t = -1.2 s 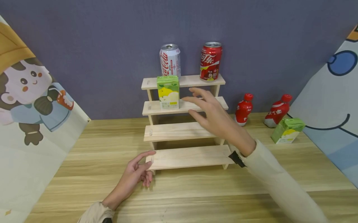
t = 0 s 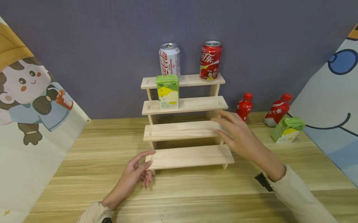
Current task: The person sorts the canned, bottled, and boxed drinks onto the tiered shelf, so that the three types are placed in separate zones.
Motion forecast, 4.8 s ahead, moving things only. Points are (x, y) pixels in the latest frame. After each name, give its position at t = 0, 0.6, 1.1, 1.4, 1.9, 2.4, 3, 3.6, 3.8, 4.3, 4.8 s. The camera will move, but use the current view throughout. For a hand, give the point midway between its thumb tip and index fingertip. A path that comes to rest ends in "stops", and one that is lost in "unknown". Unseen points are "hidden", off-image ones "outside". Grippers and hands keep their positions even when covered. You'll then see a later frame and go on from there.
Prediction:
green and yellow juice box: (288, 130) (288, 130) (288, 130) (288, 130) (288, 130) (283, 130) (286, 129) (281, 127) (279, 128) (276, 128) (275, 125)
right hand: (215, 127) (239, 117) (263, 112) (273, 112) (281, 117) (284, 122) (286, 119) (284, 119) (282, 118) (280, 118) (279, 116)

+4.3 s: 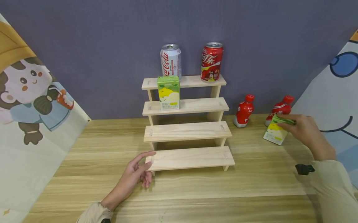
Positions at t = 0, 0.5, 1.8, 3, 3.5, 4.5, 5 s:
green and yellow juice box: (278, 130) (276, 127) (260, 118) (242, 100) (225, 93) (209, 92) (209, 92)
right hand: (282, 120) (281, 119) (264, 112) (245, 94) (225, 86) (209, 80) (210, 79)

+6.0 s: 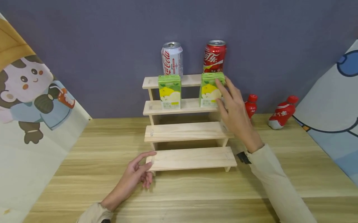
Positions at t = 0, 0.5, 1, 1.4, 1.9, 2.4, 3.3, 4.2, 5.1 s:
small red bottle: (250, 108) (250, 108) (250, 108) (250, 108) (250, 108) (244, 112) (243, 111) (242, 103) (242, 95)
right hand: (219, 90) (232, 86) (246, 84) (252, 86) (252, 95) (247, 100) (247, 102) (246, 93) (248, 84)

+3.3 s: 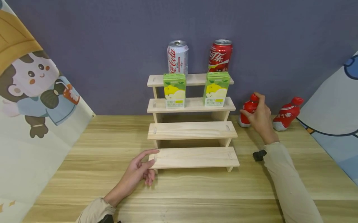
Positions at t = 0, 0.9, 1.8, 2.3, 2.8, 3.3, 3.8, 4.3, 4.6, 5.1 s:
small red bottle: (248, 111) (249, 103) (253, 94) (252, 91) (238, 95) (208, 106) (186, 110) (182, 114) stops
right hand: (251, 102) (251, 93) (253, 84) (254, 82) (239, 89) (205, 101) (181, 105) (177, 106) stops

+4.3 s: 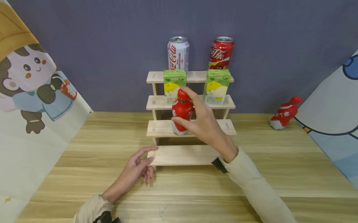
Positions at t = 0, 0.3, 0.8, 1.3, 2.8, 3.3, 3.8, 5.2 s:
right hand: (177, 104) (177, 103) (177, 102) (177, 101) (231, 98) (272, 86) (291, 89) (295, 103)

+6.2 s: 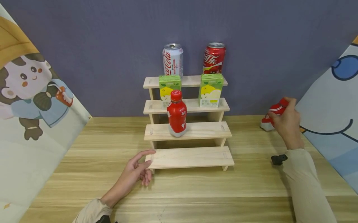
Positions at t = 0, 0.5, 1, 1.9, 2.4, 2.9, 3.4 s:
small red bottle: (275, 114) (269, 110) (262, 103) (243, 105) (225, 109) (215, 108) (217, 106)
right hand: (282, 104) (274, 99) (265, 93) (243, 97) (227, 102) (222, 103) (222, 102)

